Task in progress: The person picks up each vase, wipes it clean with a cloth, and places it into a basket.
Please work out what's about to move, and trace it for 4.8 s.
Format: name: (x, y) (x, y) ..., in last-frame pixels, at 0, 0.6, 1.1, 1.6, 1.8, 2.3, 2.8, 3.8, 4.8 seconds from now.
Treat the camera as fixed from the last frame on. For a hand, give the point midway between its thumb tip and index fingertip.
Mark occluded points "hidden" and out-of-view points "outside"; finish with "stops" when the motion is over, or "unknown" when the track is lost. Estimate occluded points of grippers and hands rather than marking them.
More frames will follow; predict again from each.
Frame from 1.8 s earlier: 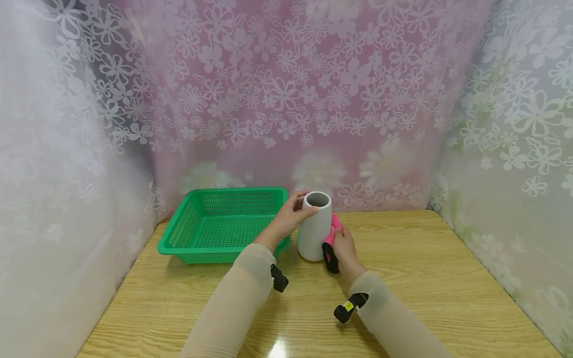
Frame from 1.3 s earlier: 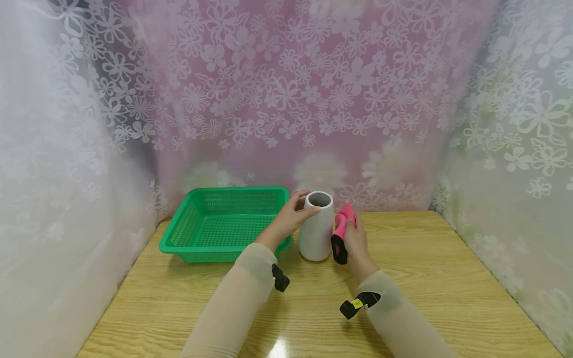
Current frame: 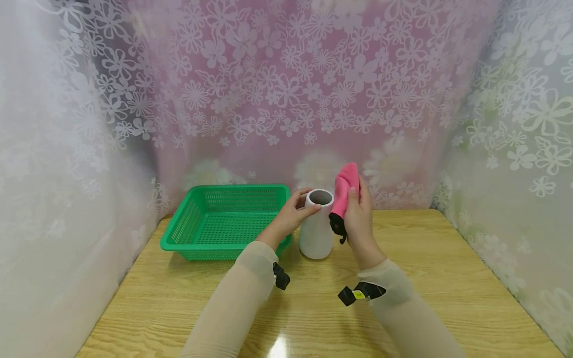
pink cloth with black trim: (343, 199) (333, 196) (328, 200) (329, 201) (330, 203) (331, 205) (333, 207) (334, 217) (333, 235)
right hand: (361, 179) (347, 179) (342, 185) (345, 188) (347, 189) (349, 192) (351, 194) (352, 206) (348, 222)

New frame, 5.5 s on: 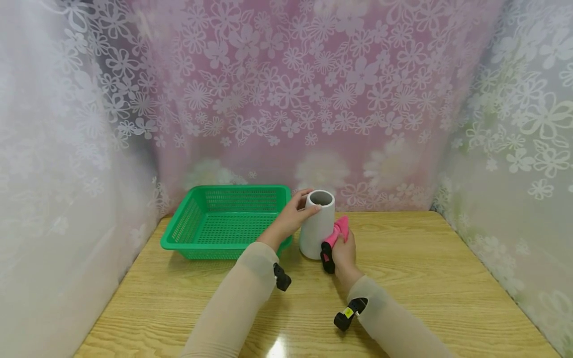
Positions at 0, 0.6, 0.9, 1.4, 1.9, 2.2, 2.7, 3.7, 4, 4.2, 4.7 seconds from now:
pink cloth with black trim: (333, 242) (335, 243) (338, 240) (342, 233) (348, 227) (348, 224) (350, 219) (339, 207) (332, 204) (332, 205) (334, 211)
right hand: (349, 228) (353, 229) (355, 227) (360, 218) (367, 211) (368, 209) (368, 205) (349, 191) (342, 190) (340, 192) (345, 198)

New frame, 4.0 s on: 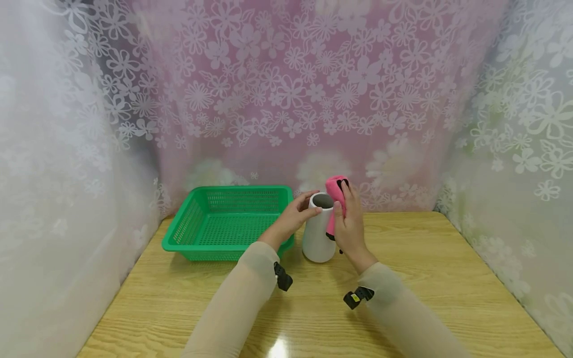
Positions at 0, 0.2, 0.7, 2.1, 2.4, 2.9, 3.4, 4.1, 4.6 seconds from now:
pink cloth with black trim: (335, 205) (335, 205) (336, 212) (335, 247) (341, 244) (349, 223) (348, 203) (333, 200) (332, 203)
right hand: (344, 191) (342, 193) (348, 199) (343, 225) (349, 222) (357, 202) (359, 181) (342, 184) (343, 189)

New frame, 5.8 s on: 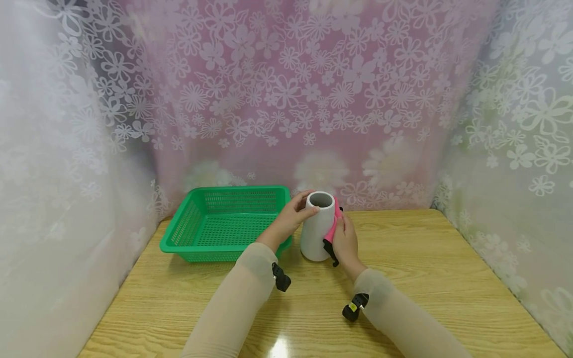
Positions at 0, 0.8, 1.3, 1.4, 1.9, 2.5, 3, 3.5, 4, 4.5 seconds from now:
pink cloth with black trim: (333, 228) (334, 242) (337, 244) (338, 243) (345, 235) (350, 218) (349, 201) (342, 192) (331, 198) (331, 204)
right hand: (344, 212) (345, 224) (346, 225) (346, 224) (354, 216) (358, 197) (359, 179) (353, 173) (343, 184) (345, 188)

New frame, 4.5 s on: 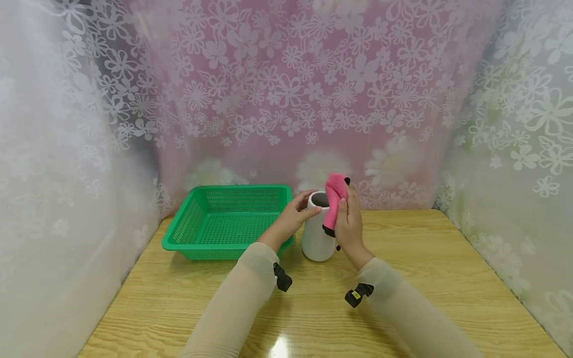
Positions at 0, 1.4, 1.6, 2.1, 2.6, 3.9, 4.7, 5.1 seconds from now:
pink cloth with black trim: (333, 204) (335, 228) (336, 231) (336, 239) (337, 242) (352, 211) (344, 196) (335, 201)
right hand: (347, 188) (347, 213) (347, 216) (349, 222) (349, 225) (363, 190) (360, 180) (350, 187)

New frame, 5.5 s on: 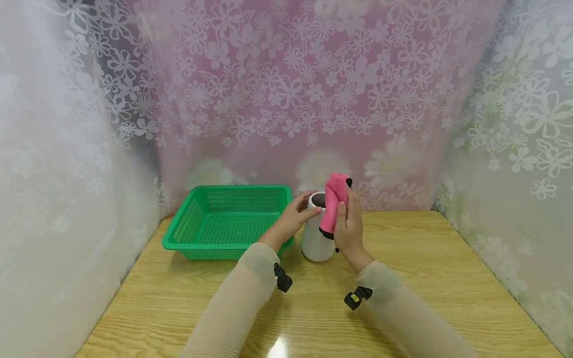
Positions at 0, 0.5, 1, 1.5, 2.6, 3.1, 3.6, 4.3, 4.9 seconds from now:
pink cloth with black trim: (332, 206) (334, 210) (335, 211) (335, 219) (335, 242) (336, 244) (339, 245) (346, 244) (362, 241)
right hand: (348, 191) (351, 197) (352, 199) (349, 207) (349, 227) (350, 228) (350, 228) (351, 227) (362, 224)

